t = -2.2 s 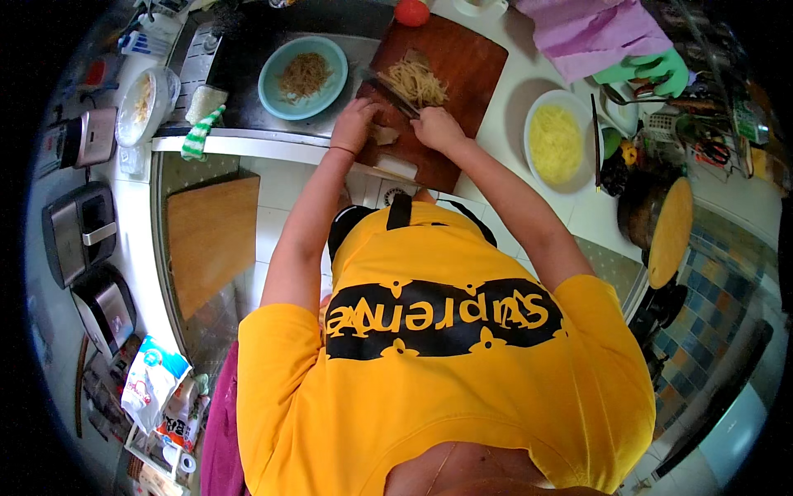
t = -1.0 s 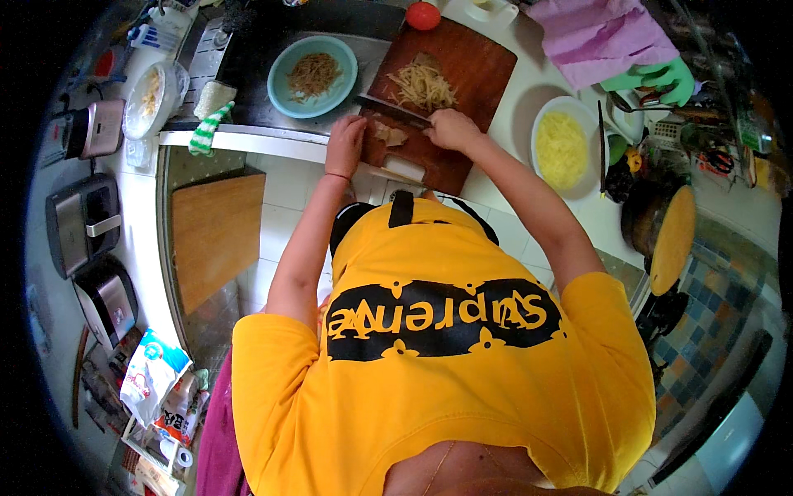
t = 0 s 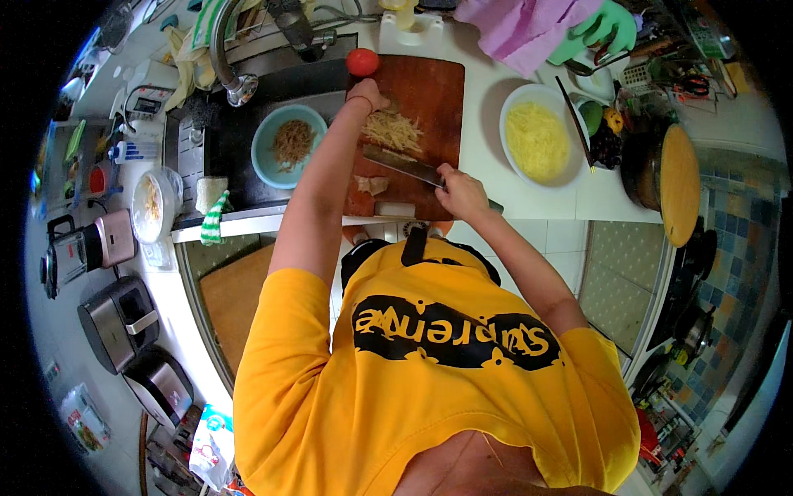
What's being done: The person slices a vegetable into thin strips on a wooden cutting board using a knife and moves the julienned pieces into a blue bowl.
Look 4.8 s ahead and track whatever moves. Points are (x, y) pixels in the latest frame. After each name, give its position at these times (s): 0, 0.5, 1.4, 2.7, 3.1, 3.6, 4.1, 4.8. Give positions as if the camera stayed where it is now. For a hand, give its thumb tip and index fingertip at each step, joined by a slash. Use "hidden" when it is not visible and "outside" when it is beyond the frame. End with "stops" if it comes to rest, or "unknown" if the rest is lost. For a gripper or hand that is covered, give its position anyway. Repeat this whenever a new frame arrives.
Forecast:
steel cleaver with dark handle: (415, 169) (411, 164) (443, 156) (349, 143) (392, 152) (415, 151) (416, 163) (418, 160)
pile of julienned tan vegetable strips: (393, 130) (393, 130) (401, 133) (295, 138) hidden hidden hidden hidden
small stack of tan vegetable slices: (372, 185) (372, 185) (372, 185) (372, 185) (372, 185) (372, 185) (381, 184) (380, 158)
single brownish vegetable slice: (388, 105) (407, 79) stops
left hand: (385, 106)/(376, 93) (397, 80)/(393, 74) (399, 127)/(386, 108) (285, 118)/(286, 114) (276, 123)/(278, 117) (339, 155)/(340, 146) (374, 197)/(380, 180) (367, 158)/(379, 145)
right hand: (439, 190)/(445, 175) (435, 184)/(441, 168) (446, 175)/(443, 178) (359, 165)/(360, 162) (410, 169)/(414, 168) (435, 165)/(438, 165) (437, 182)/(439, 182) (436, 179)/(438, 177)

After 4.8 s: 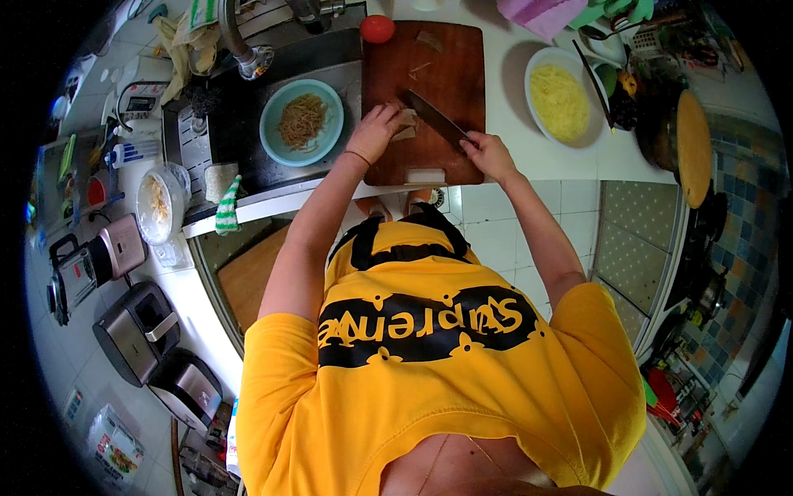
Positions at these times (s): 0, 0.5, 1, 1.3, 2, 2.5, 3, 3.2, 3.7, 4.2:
steel cleaver with dark handle: (442, 124) (441, 123) (439, 123) (434, 127) (427, 125) (411, 128) (414, 125) (402, 120) (415, 126) (407, 114)
left hand: (390, 125)/(402, 111) (398, 139)/(397, 137) (394, 121)/(394, 111) (395, 128)/(396, 118) stops
right hand: (463, 143)/(464, 141) (463, 143)/(464, 141) (462, 146)/(463, 144) (457, 152)/(459, 149) (449, 154)/(452, 148) (435, 150)/(440, 149) (442, 146)/(446, 147) (431, 143)/(432, 141) (444, 149)/(447, 149) (432, 134)/(438, 138)

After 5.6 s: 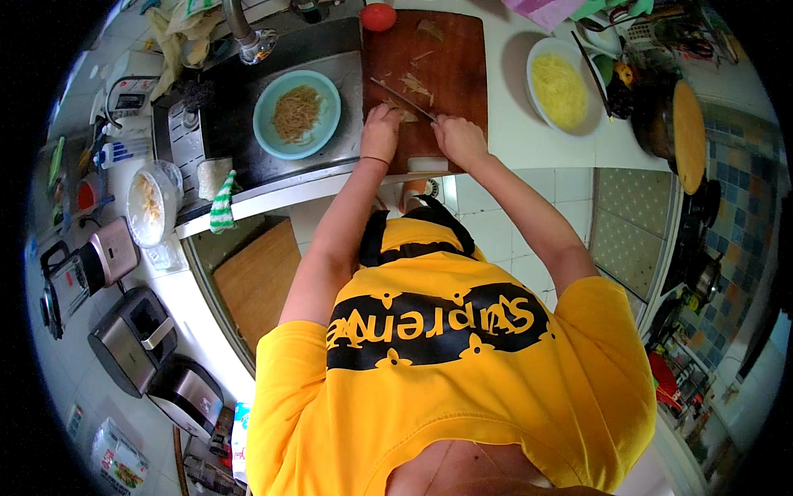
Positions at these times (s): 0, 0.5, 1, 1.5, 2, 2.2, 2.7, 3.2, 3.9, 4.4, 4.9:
steel cleaver with dark handle: (411, 104) (397, 101) (413, 112) (401, 109) (413, 118) (400, 113) (416, 117) (414, 98) (421, 90) (416, 121) (409, 95)
right hand: (436, 124)/(443, 128) (422, 120)/(428, 123) (440, 132)/(446, 135) (423, 119)/(429, 123) (437, 138)/(445, 142) (428, 135)/(434, 136) (442, 140)/(447, 142) (434, 123)/(440, 127) (435, 120)/(442, 124) (440, 141)/(448, 143) (427, 124)/(432, 128)

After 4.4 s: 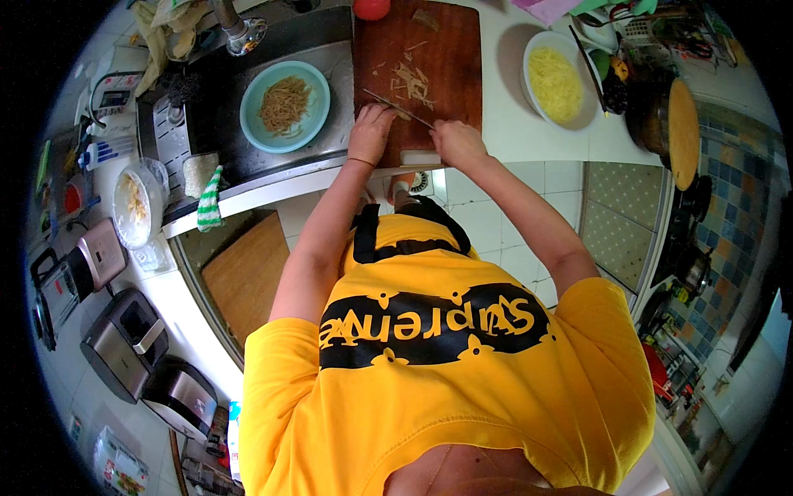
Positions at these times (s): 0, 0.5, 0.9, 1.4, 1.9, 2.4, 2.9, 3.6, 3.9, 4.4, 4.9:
steel cleaver with dark handle: (408, 113) (401, 86) (391, 108) (387, 105) (387, 101) (428, 73) (433, 90) (431, 80) (438, 88) (440, 90) (444, 83)
small stack of tan vegetable slices: (396, 112) (391, 111) (389, 112) (387, 111) (384, 110) (406, 89) (406, 89) (406, 89) (409, 87) (415, 82) (415, 82)
left hand: (391, 120)/(393, 112) (386, 122)/(392, 112) (385, 122)/(391, 113) (383, 123)/(390, 114) (378, 126)/(384, 117) (402, 120)/(396, 111) (378, 102)/(376, 98) (376, 109)/(379, 106) (405, 112)/(408, 107) (395, 105)/(398, 102) (375, 85)/(381, 80)
right hand: (433, 133)/(441, 135) (419, 116)/(425, 119) (414, 129)/(423, 131) (413, 128)/(420, 130) (408, 126)/(414, 128) (433, 103)/(440, 112) (441, 121)/(449, 125) (442, 108)/(448, 116) (446, 118)/(449, 118) (448, 117)/(456, 121) (453, 112)/(459, 118)

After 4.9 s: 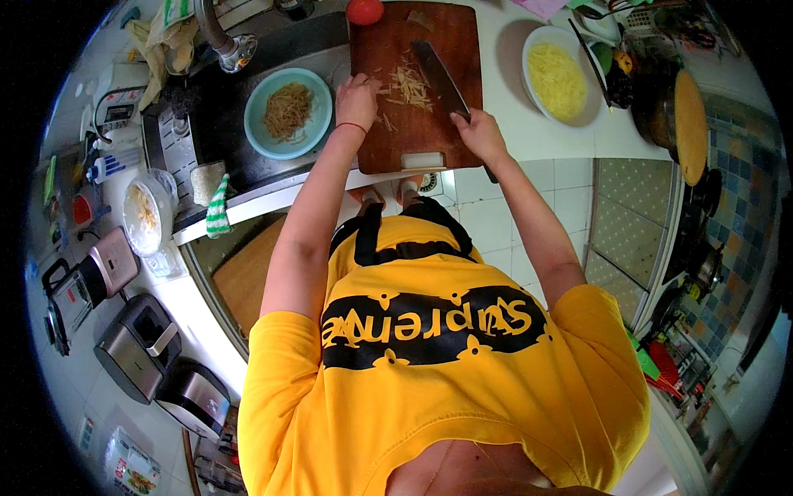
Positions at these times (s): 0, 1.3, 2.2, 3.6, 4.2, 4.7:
steel cleaver with dark handle: (444, 84) (433, 90) (413, 115) (412, 115) (419, 104) (408, 111)
left hand: (375, 89)/(381, 85) (378, 100)/(375, 94) (369, 108)/(369, 101) (361, 114)/(367, 107) (373, 110)/(380, 101) (372, 111)/(379, 103)
right hand: (454, 114)/(461, 120) (444, 116)/(451, 119) (436, 135)/(444, 137) (440, 130)/(446, 131) (443, 128)/(451, 132) (432, 130)/(440, 133)

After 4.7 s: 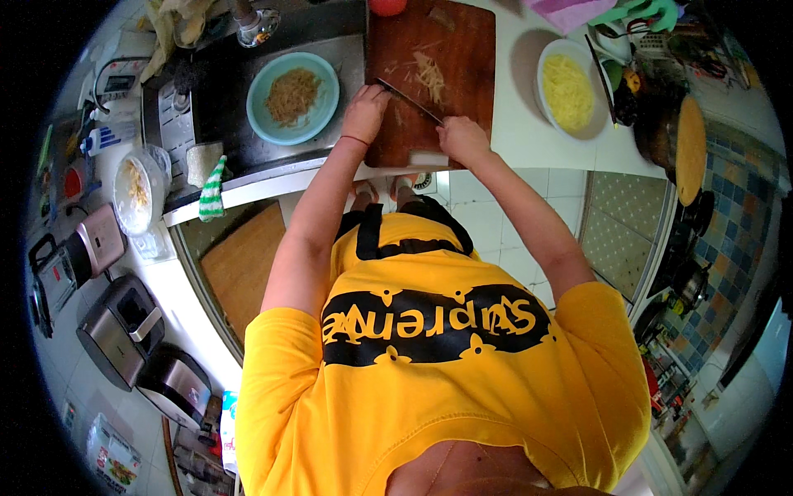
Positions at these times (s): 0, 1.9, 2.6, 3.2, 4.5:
steel cleaver with dark handle: (416, 107) (436, 84) (427, 126) (449, 110) (470, 105)
left hand: (380, 103)/(388, 96) (390, 121)/(394, 114) (385, 113)/(385, 108) (450, 99)/(442, 69) (412, 73)/(409, 66)
right hand: (439, 128)/(447, 132) (447, 114)/(453, 115) (452, 148)/(459, 151) (468, 135)/(478, 116) (475, 129)/(469, 135)

